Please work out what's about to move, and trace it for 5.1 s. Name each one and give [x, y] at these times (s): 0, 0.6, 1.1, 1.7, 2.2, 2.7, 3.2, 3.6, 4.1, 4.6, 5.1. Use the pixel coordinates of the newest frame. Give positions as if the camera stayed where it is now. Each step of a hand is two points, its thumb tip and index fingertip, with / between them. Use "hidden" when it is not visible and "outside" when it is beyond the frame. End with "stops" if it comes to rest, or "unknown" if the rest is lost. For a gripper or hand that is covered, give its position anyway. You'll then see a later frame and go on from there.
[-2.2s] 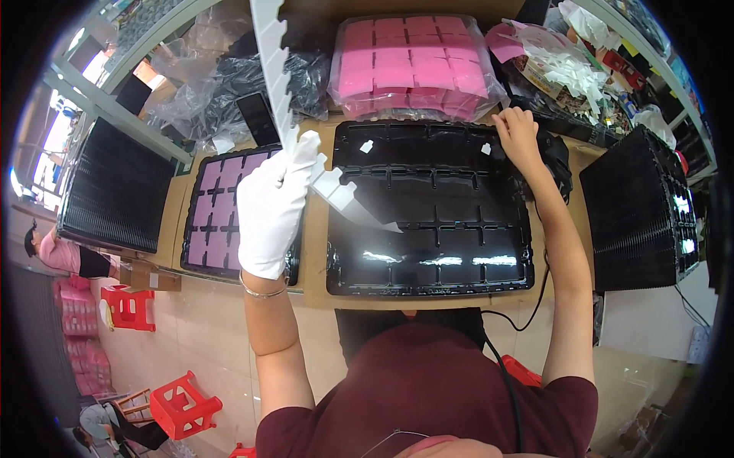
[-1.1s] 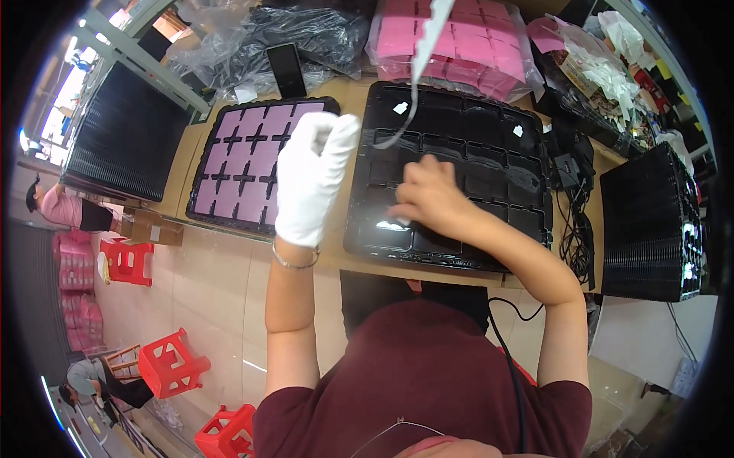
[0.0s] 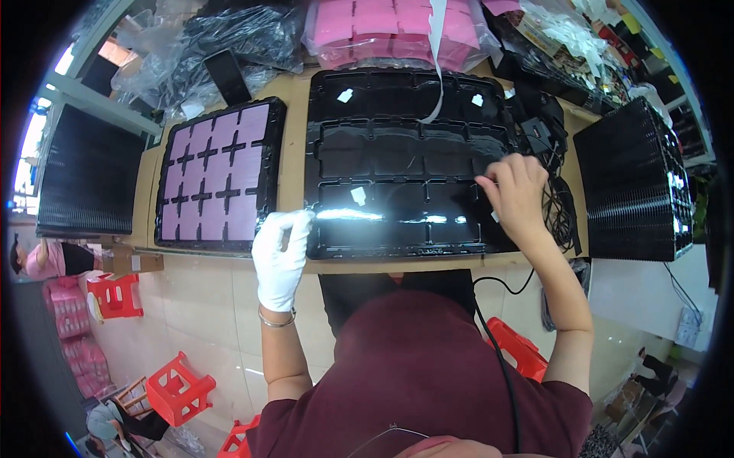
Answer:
long white notched sticker strip: [437, 40] [437, 40] [437, 40] [437, 40] [362, 9] [301, 39] [278, 52] [290, 48] [207, 82] [484, 17] [484, 17]
torn white strip end: hidden hidden hidden hidden hidden hidden hidden hidden [402, 228] [349, 192] [385, 190]
small white sticker tab: [358, 196] [358, 196] [347, 223] hidden hidden hidden hidden hidden hidden hidden hidden
left hand: [306, 221]/[306, 217] [298, 231]/[298, 227] [305, 236]/[303, 232] [321, 202]/[312, 187] [413, 25]/[420, 27] [359, 72]/[363, 60] [327, 84]/[333, 70] [348, 104]/[351, 79] [254, 137]/[263, 111] [223, 206]/[219, 169] [267, 228]/[262, 212]
right hand: [473, 186]/[484, 178] [374, 201]/[372, 194] [362, 216]/[363, 211] [551, 75]/[550, 68] [478, 93]/[427, 101] [439, 126]/[388, 151] [418, 137]/[373, 163] [386, 156]/[378, 159] [388, 162]/[371, 174] [369, 200]/[364, 190] [376, 219]/[354, 199]

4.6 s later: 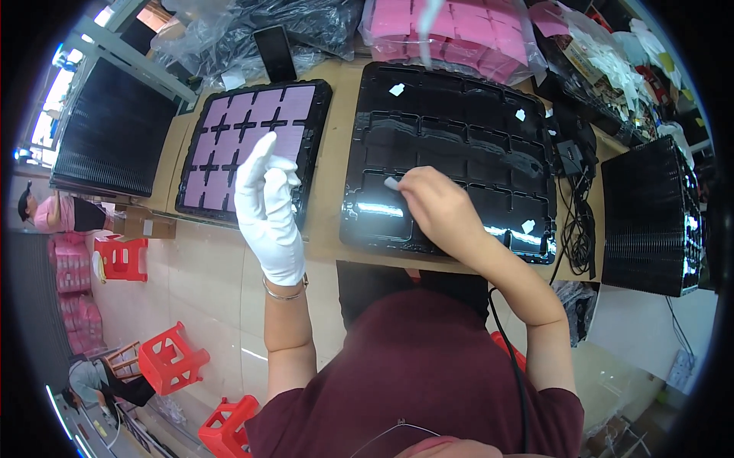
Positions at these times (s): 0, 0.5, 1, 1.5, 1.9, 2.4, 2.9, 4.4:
torn white strip end: [392, 183] [426, 187] [429, 185] [393, 196] [394, 198] [396, 199] [403, 192] [395, 198]
left hand: [273, 173]/[272, 136] [305, 207]/[303, 190] [314, 212]/[314, 197] [313, 215]/[315, 202] [311, 220]/[314, 207] [315, 224]/[317, 213] [318, 221]/[319, 210] [317, 224]/[323, 217]
right hand: [410, 194]/[407, 183] [413, 214]/[393, 191] [420, 213]/[390, 196] [396, 190]/[398, 184] [410, 213]/[401, 203] [425, 218]/[399, 203] [409, 185]/[411, 182] [412, 212]/[399, 202]

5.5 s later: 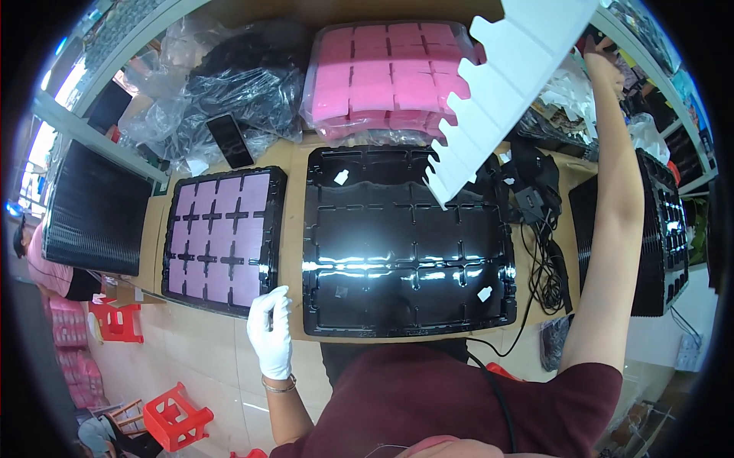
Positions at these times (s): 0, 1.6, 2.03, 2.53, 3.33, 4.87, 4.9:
small white sticker tab: [342, 177] [343, 176] [344, 177] [370, 180] hidden hidden hidden
small white sticker tab: [453, 176] [453, 176] [453, 176] [453, 176] [458, 172] [509, 233] [513, 240]
left hand: [279, 305]/[281, 296] [309, 302]/[309, 291] [308, 305]/[308, 294] [307, 306]/[307, 296] [316, 307]/[315, 296] [310, 312]/[315, 302] [311, 311]/[316, 301]
right hand: [578, 38]/[592, 55] [344, 175]/[345, 166] [346, 169]/[352, 167] [378, 170]/[380, 170] [459, 170]/[466, 165] [511, 220]/[505, 219] [514, 222]/[508, 227]

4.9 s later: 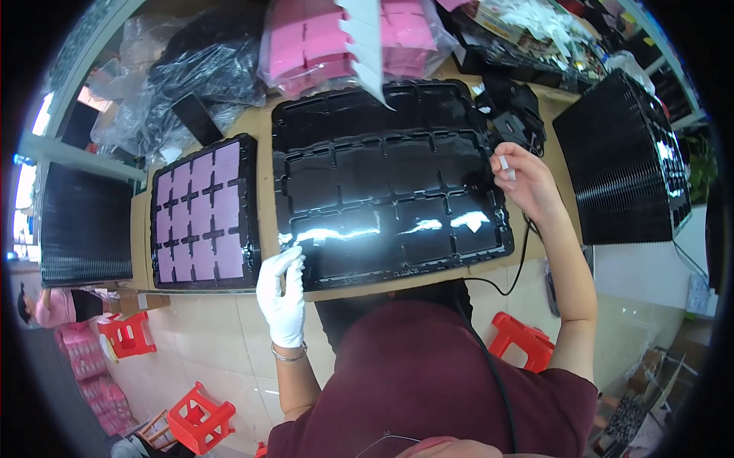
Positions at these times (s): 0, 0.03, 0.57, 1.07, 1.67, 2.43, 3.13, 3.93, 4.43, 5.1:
right hand: [504, 151]/[498, 149] [508, 153]/[502, 157] [477, 223]/[485, 214] [476, 226]/[483, 218] [478, 217]/[484, 213] outside [483, 219]/[484, 213] [477, 220]/[480, 215] [482, 225]/[480, 215] [483, 223]/[483, 216]

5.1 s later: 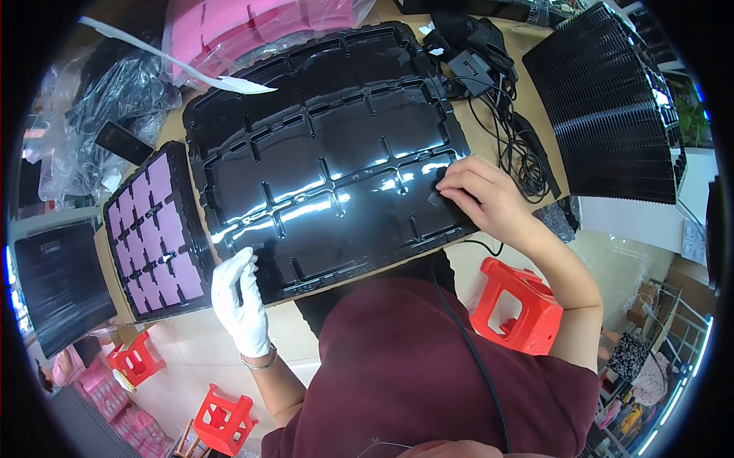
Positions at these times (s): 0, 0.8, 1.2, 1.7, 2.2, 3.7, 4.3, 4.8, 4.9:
pink foam sheet with cross slots: hidden hidden hidden hidden hidden [208, 19] [277, 91] [311, 154] [311, 152]
right hand: [448, 193]/[446, 185] [444, 189]/[443, 182] [443, 188]/[445, 180] [465, 192]/[438, 185] outside outside [415, 85]/[418, 79] [442, 157]/[439, 155] [441, 153]/[439, 148]

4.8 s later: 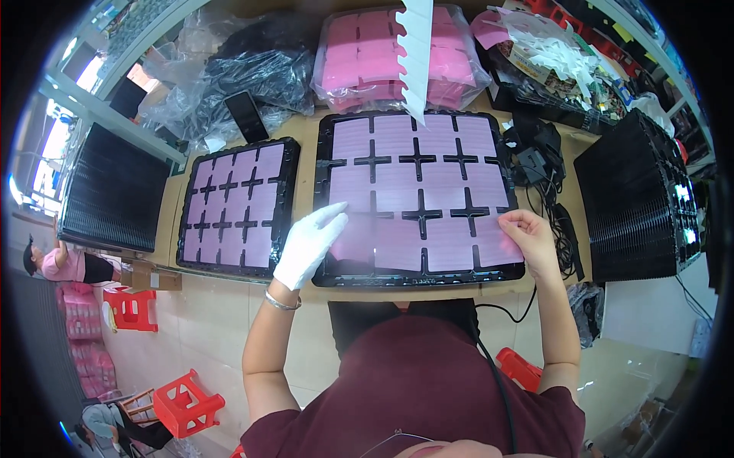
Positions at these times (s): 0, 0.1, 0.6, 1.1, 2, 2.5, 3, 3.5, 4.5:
black plastic tray: [419, 195] [419, 195] [419, 195] [419, 195] [419, 195] [419, 195] [419, 195] [418, 196] [256, 191]
pink foam sheet with cross slots: [419, 187] [419, 186] [418, 187] [418, 187] [418, 187] [418, 187] [418, 187] [418, 188] [250, 182]
left hand: [342, 217]/[343, 206] [343, 214]/[343, 202] [339, 234]/[333, 213] [360, 140]/[357, 124] [384, 199]/[387, 178] [356, 248]/[367, 221] [355, 279]/[355, 253] [323, 217]/[323, 203] [174, 229]/[169, 211]
right hand: [501, 220]/[498, 219] [500, 217]/[500, 214] [514, 215]/[509, 212] [464, 138]/[468, 126] [470, 197]/[461, 185] [490, 244]/[479, 219] [497, 274]/[490, 254] [531, 200]/[518, 182] [576, 215]/[558, 190]

